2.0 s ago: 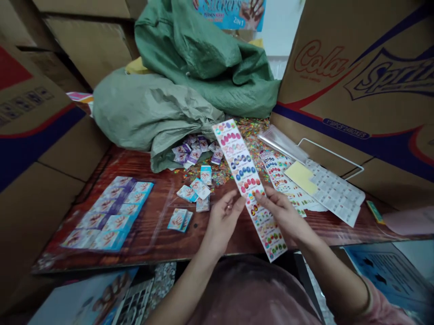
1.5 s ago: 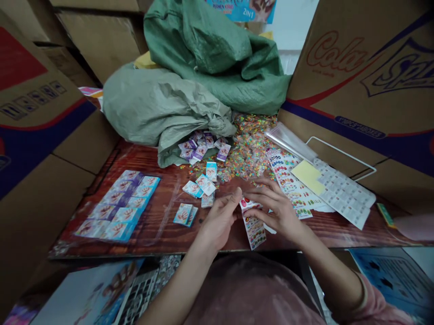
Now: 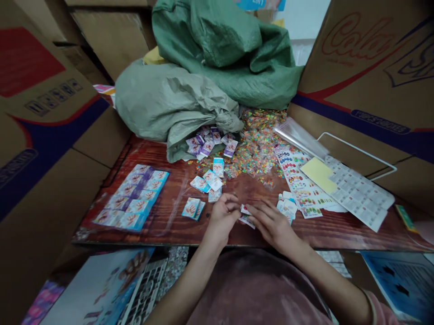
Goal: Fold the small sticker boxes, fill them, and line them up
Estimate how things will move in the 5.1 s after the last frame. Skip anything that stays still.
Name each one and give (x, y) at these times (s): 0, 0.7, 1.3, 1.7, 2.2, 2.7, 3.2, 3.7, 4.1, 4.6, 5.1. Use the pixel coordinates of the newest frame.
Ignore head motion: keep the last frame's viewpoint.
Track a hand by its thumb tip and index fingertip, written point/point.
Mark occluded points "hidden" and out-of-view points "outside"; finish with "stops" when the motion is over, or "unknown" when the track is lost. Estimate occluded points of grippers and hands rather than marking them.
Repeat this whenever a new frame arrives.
long nail sticker strip: (246, 215) (260, 199) (257, 187) (257, 201) (252, 203) hidden hidden hidden hidden hidden hidden
small blue sticker box: (213, 181) (214, 183) (231, 181) (248, 205) (248, 210) (249, 206) (249, 209) (252, 212) (251, 211) (250, 214) (238, 220)
left hand: (246, 212)/(237, 201) (210, 189)/(219, 176) (231, 188)/(236, 183) (247, 207)/(250, 203) (249, 209)/(246, 205) (250, 208)/(248, 202) (250, 209)/(249, 204) (253, 212)/(249, 199) (251, 209)/(250, 202) (249, 207)/(243, 201) (239, 212)/(234, 205)
right hand: (251, 222)/(243, 208) (260, 201)/(257, 201) (258, 189)/(254, 184) (257, 203)/(254, 208) (268, 185)/(268, 181) (259, 197)/(258, 196) (257, 206)/(247, 199) (255, 202)/(261, 180) (259, 202)/(252, 196) (253, 208)/(250, 203) (245, 212)/(239, 210)

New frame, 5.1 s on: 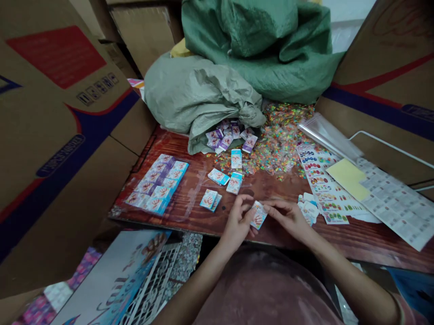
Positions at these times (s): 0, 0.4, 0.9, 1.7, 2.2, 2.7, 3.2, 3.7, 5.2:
small blue sticker box: (258, 216) (240, 218) (242, 218) (242, 217) (233, 208) (232, 204) stops
small blue sticker box: (235, 183) (235, 183) (235, 183) (235, 183) (235, 181) (251, 201) (252, 197) (255, 193) (256, 188)
long nail sticker strip: hidden hidden hidden hidden hidden (336, 182) (319, 167) (324, 184) (281, 208)
left hand: (258, 209)/(252, 201) (240, 212)/(238, 201) (242, 212)/(243, 201) (242, 210)/(246, 202) (231, 208)/(230, 197) (258, 195)/(251, 187) (262, 196)/(257, 192) (272, 194)/(266, 189) (276, 191)/(268, 188)
right hand: (265, 209)/(258, 206) (247, 211)/(240, 208) (249, 212)/(245, 211) (253, 214)/(248, 215) (231, 191)/(230, 183) (261, 222)/(254, 207) (315, 186)/(325, 179) (329, 183)/(329, 173) (275, 202)/(274, 184)

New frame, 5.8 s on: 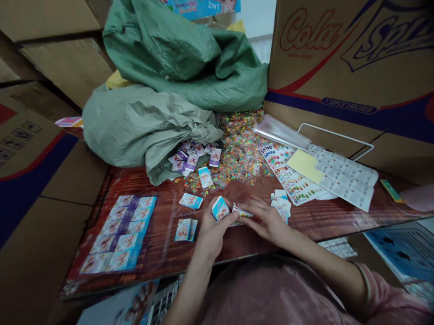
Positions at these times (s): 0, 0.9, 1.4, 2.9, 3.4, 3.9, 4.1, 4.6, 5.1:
small blue sticker box: (220, 209) (236, 211) (245, 217) (237, 214) (239, 217) (238, 218) (238, 218) (240, 223) (242, 226)
long nail sticker strip: (241, 212) (244, 202) hidden hidden hidden hidden hidden hidden hidden
left hand: (238, 212)/(228, 208) (245, 213)/(235, 209) (253, 223)/(248, 218) (245, 214)/(243, 208) (235, 206)/(242, 206) (237, 210)/(242, 208) (236, 211)/(240, 213) (241, 213)/(242, 210) (242, 217)/(244, 212)
right hand: (242, 221)/(235, 208) (248, 206)/(241, 202) (247, 208)/(244, 206) (246, 208)/(236, 204) (246, 211)/(232, 201) (243, 211)/(237, 199) (241, 210)/(239, 199) (242, 215)/(240, 210) (247, 220)/(238, 215)

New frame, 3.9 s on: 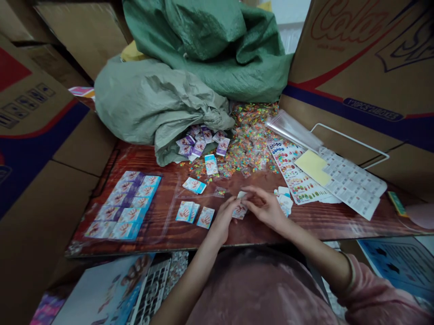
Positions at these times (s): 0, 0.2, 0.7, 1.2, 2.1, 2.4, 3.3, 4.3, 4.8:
small blue sticker box: (240, 208) (240, 207) (241, 212) (243, 215) (204, 211) (207, 213) (202, 214) stops
long nail sticker strip: hidden hidden hidden hidden (286, 161) (289, 169) (283, 189) (269, 182) (259, 200)
left hand: (240, 200)/(244, 199) (239, 201)/(241, 203) (243, 203)/(244, 201) (244, 207)/(245, 203) (203, 210)/(201, 200) (216, 207)/(214, 200) (286, 178)/(282, 180) (266, 183)/(259, 173) (261, 195)/(263, 197)
right hand: (245, 201)/(241, 189) (244, 200)/(242, 189) (244, 205)/(242, 200) (248, 210)/(240, 205) (287, 177)/(294, 168) (291, 176)/(297, 166) (289, 190)/(291, 180) (272, 180)/(268, 181) (261, 198)/(254, 189)

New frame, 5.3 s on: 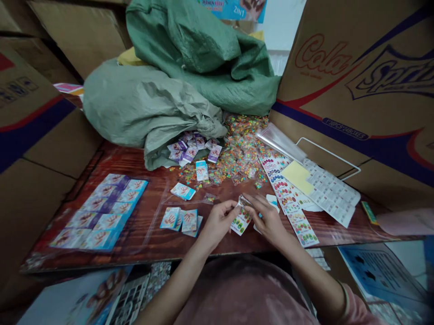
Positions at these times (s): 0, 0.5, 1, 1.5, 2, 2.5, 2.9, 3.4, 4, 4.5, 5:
small blue sticker box: (182, 191) (182, 191) (182, 191) (185, 193) (209, 200) (229, 230) (216, 232) (219, 224) (224, 224) (229, 224) (231, 223)
long nail sticker strip: (241, 218) (234, 214) (230, 213) (254, 202) (229, 196) (223, 211) (218, 222) hidden hidden hidden hidden
tiny clear packet of decorations: (209, 199) (209, 199) (209, 199) (209, 199) (209, 199) (209, 199) (209, 199) (223, 214) hidden hidden hidden
left hand: (245, 208)/(246, 211) (235, 212)/(228, 205) (231, 202)/(231, 198) (177, 201)/(189, 189) (212, 204)/(212, 204) (237, 228)/(237, 227) (219, 227)/(219, 230) (224, 222)/(223, 221) (222, 213)/(227, 214) (231, 214)/(229, 222) (234, 216)/(234, 215)
right hand: (247, 209)/(240, 198) (241, 220)/(230, 208) (234, 219)/(227, 204) (260, 206)/(254, 204) (237, 199)/(229, 196) (239, 221)/(234, 217) (208, 203)/(205, 203) (225, 215)/(221, 215) (239, 222)/(217, 214) (233, 219)/(232, 213) (236, 215)/(235, 211)

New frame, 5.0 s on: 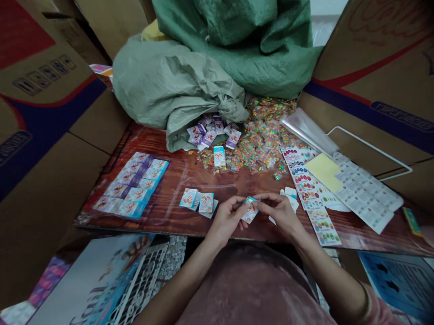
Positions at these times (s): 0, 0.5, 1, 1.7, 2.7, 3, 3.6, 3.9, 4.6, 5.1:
small blue sticker box: (249, 210) (247, 213) (232, 206) hidden (228, 205) stops
small blue sticker box: (219, 156) (219, 156) (219, 156) (238, 191) (249, 189) (248, 179) (249, 189) (245, 189) (238, 189) (256, 199)
long nail sticker strip: (310, 194) (310, 194) (310, 194) (310, 194) (304, 182) (276, 201) (267, 201) (266, 202) (256, 200) (277, 190)
left hand: (251, 204)/(250, 203) (250, 205)/(248, 204) (230, 205)/(235, 194) (240, 182)/(243, 186) (270, 194)/(260, 186) (272, 185)/(260, 176) (267, 194)/(258, 187) (267, 197)/(255, 187) (257, 199)/(249, 193) (263, 207)/(258, 195)
right hand: (254, 203)/(253, 199) (254, 208)/(248, 206) (227, 165)/(227, 159) (245, 208)/(238, 195) (311, 166)/(318, 164) (279, 188)/(288, 167) (279, 190)/(274, 186) (268, 197)/(263, 192) (262, 212)/(255, 199) (275, 193)/(270, 187)

